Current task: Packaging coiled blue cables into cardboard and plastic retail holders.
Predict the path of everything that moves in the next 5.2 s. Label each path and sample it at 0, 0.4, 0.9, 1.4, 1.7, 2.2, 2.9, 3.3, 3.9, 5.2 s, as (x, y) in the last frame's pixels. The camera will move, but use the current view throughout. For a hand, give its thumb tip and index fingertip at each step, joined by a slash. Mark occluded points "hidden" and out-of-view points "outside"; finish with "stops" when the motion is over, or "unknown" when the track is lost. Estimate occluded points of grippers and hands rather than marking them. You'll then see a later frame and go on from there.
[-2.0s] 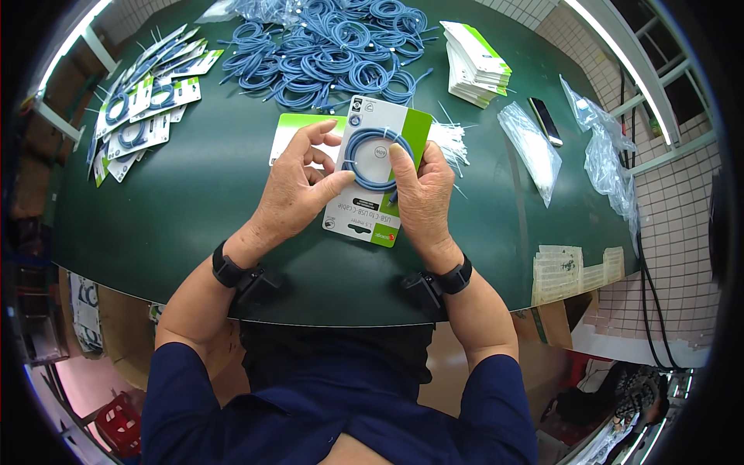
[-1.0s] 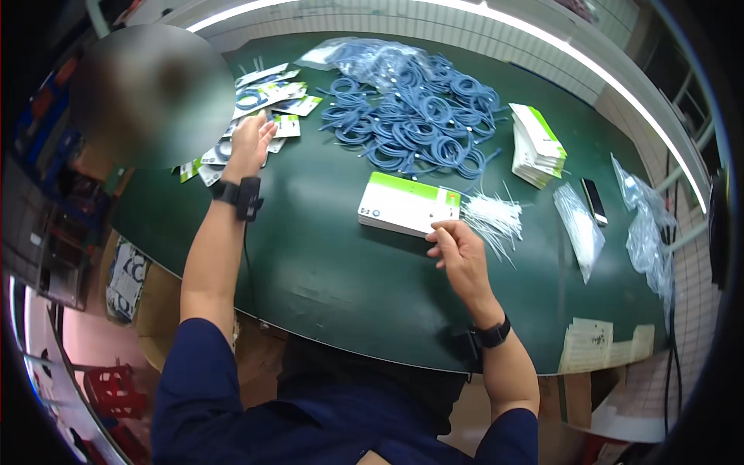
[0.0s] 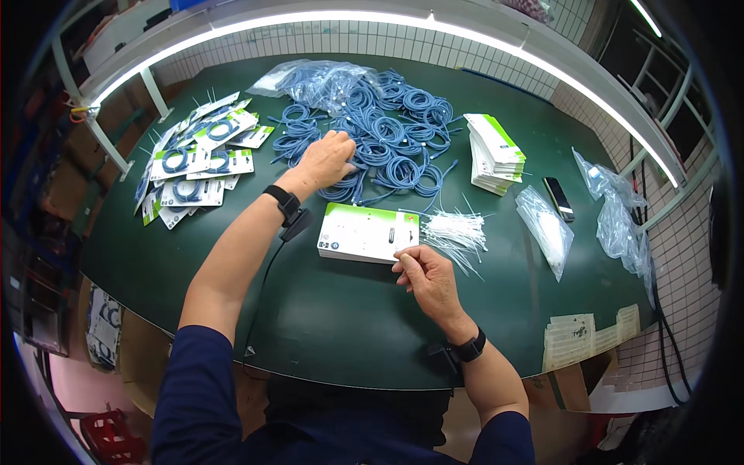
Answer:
coiled blue cable: (341, 151) (340, 129) (354, 210) (376, 277) (384, 273) (388, 248) (378, 291) (379, 282) (383, 263) (392, 286)
left hand: (350, 167)/(347, 156) (339, 126)/(335, 126) (373, 227)/(374, 202) (373, 280)/(390, 283) (374, 276)/(392, 275) (353, 233)/(377, 225) (373, 289)/(389, 267) (379, 284)/(388, 261) (405, 304)/(412, 257) (383, 311)/(402, 312)

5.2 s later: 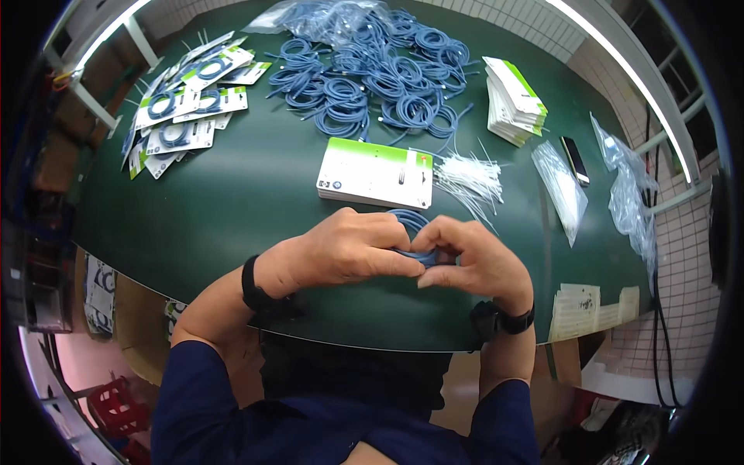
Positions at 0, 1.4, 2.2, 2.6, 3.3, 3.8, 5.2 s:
coiled blue cable: (407, 237) (484, 160) (406, 200) (418, 192) (431, 204) (421, 193) (392, 207)
green and white retail card: (375, 171) (389, 171) (381, 234) (381, 237) (369, 238) (390, 197) (382, 215)
left hand: (395, 266)/(417, 269) (370, 195)/(389, 156) (381, 244)/(383, 238) (378, 256)/(380, 241) (386, 250)/(400, 244) (410, 232)/(419, 225) (387, 211)/(392, 222)
right hand: (416, 281)/(421, 252) (477, 185)/(484, 174) (407, 231)/(415, 220) (405, 224)/(414, 215) (424, 238)/(429, 234) (424, 230)/(431, 215) (396, 248)/(396, 230)

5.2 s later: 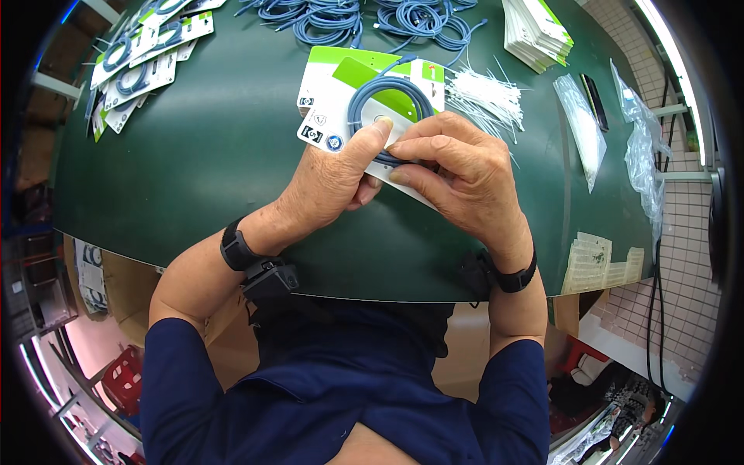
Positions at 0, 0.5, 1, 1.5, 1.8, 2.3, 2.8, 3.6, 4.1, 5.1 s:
coiled blue cable: (391, 120) (384, 118) (348, 85) (351, 85) (357, 82) (382, 171) (431, 249) (476, 325) (478, 334) (480, 331)
green and white retail card: (378, 130) (373, 117) (365, 98) (365, 98) (371, 94) (388, 160) (412, 224) (422, 269) (422, 277) (419, 279)
white zip tie: hidden hidden hidden hidden (486, 124) (507, 90) (471, 125) (507, 200) (479, 218) (463, 218)
left hand: (384, 125)/(391, 139) (380, 126)/(383, 131) (347, 92)/(349, 94) (349, 92)/(351, 100) (356, 92)/(356, 99) (378, 166)/(383, 150) (391, 216)/(419, 195) (401, 249)/(429, 234) (399, 255)/(432, 246) (398, 256)/(426, 243)
right hand: (397, 173)/(397, 149) (391, 167)/(390, 149) (487, 117)/(490, 111) (476, 123)/(485, 121) (486, 128)/(489, 125) (503, 102)/(506, 92) (468, 127)/(463, 119) (463, 205)/(474, 186) (442, 226)/(447, 206) (436, 231)/(436, 216)

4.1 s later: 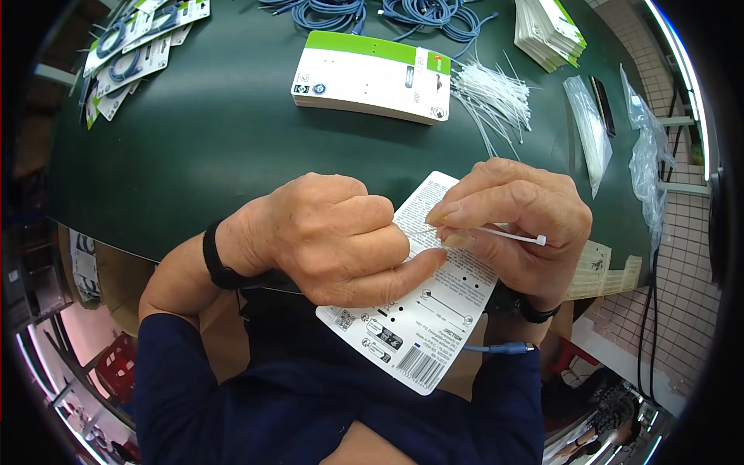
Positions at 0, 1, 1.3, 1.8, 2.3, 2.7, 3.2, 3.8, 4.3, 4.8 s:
coiled blue cable: (472, 348) (474, 345) (471, 348) (484, 318) (387, 65) (397, 63) (388, 74) (394, 81) (395, 86) (385, 41)
green and white retail card: (416, 285) (413, 286) (411, 285) (416, 273) (396, 77) (401, 68) (393, 84) (399, 84) (401, 85) (396, 56)
white zip tie: (482, 230) (465, 227) (447, 233) (451, 214) hidden hidden hidden hidden (386, 172) (390, 106)
left hand: (393, 259)/(429, 253) (392, 260)/(422, 250) (393, 262)/(423, 251) (406, 244)/(431, 232) (387, 73)/(378, 62) (392, 72)/(380, 60) (386, 84)/(374, 71) (389, 90)/(380, 72) (388, 87)/(381, 67) (377, 57)/(373, 38)
right hand: (441, 236)/(448, 215) (434, 238)/(435, 223) (430, 242)/(428, 229) (458, 199)/(450, 149) (423, 175)/(448, 161) (408, 164)/(412, 159) (420, 132)/(427, 123) (396, 146)/(397, 138) (389, 154)/(390, 148) (398, 103)/(395, 99)

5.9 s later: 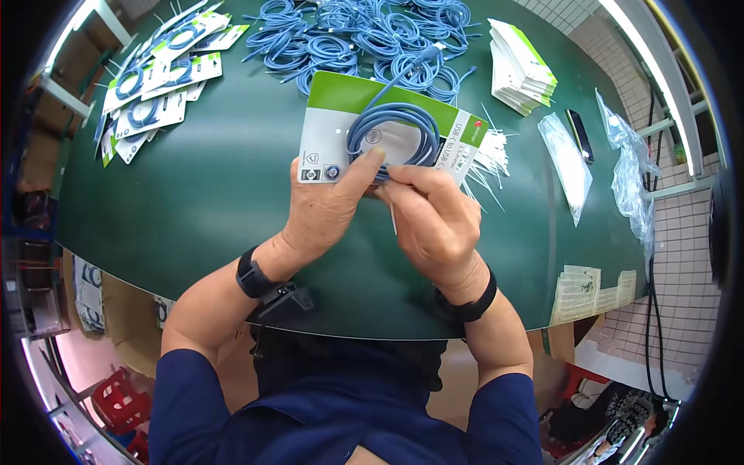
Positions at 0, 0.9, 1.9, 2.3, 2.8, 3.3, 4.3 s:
white zip tie: (392, 213) (387, 226) (404, 189) (398, 169) (407, 176) (394, 192) (393, 195)
left hand: (376, 156)/(378, 146) (373, 145)/(367, 125) (377, 144)/(374, 121) (380, 145)/(375, 118) (383, 151)/(376, 124) (381, 150)/(376, 125) (385, 156)/(380, 133)
right hand: (391, 189)/(390, 184) (368, 207)/(381, 205) (388, 189)/(406, 188) (407, 162)/(407, 148) (403, 193)/(391, 189) (409, 192)/(402, 189) (407, 187)/(401, 187)

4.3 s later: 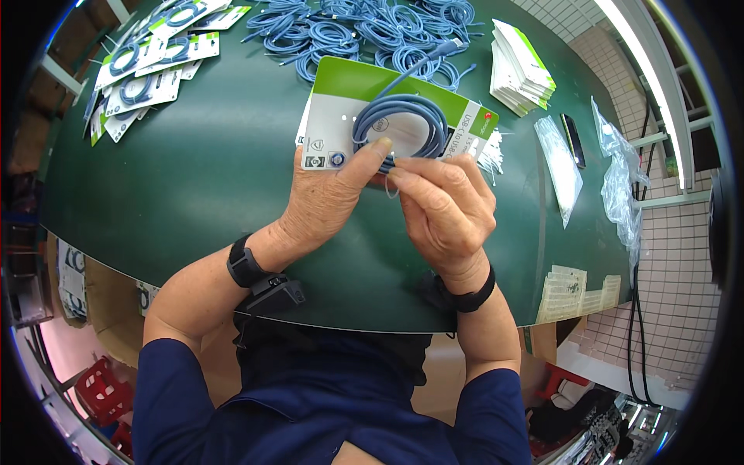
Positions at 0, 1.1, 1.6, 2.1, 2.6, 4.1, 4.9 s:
coiled blue cable: (399, 133) (397, 131) (413, 164) (404, 165) (416, 176) (361, 64) (394, 12)
green and white retail card: (396, 122) (404, 129) (423, 157) (420, 163) (425, 169) (367, 68) (377, 6)
white zip tie: (391, 184) (391, 172) (397, 198) (388, 197) (403, 201) hidden hidden
left hand: (385, 143)/(380, 119) (382, 140)/(381, 118) (397, 167)/(401, 137) (386, 166)/(394, 138) (399, 180)/(402, 147) (353, 86)/(360, 80) (381, 30)/(376, 2)
right hand: (405, 176)/(401, 175) (409, 163)/(412, 162) (488, 141)/(470, 122) (433, 189)/(418, 161) (446, 161)/(432, 147) (475, 133)/(480, 115) (286, 247)/(300, 236)

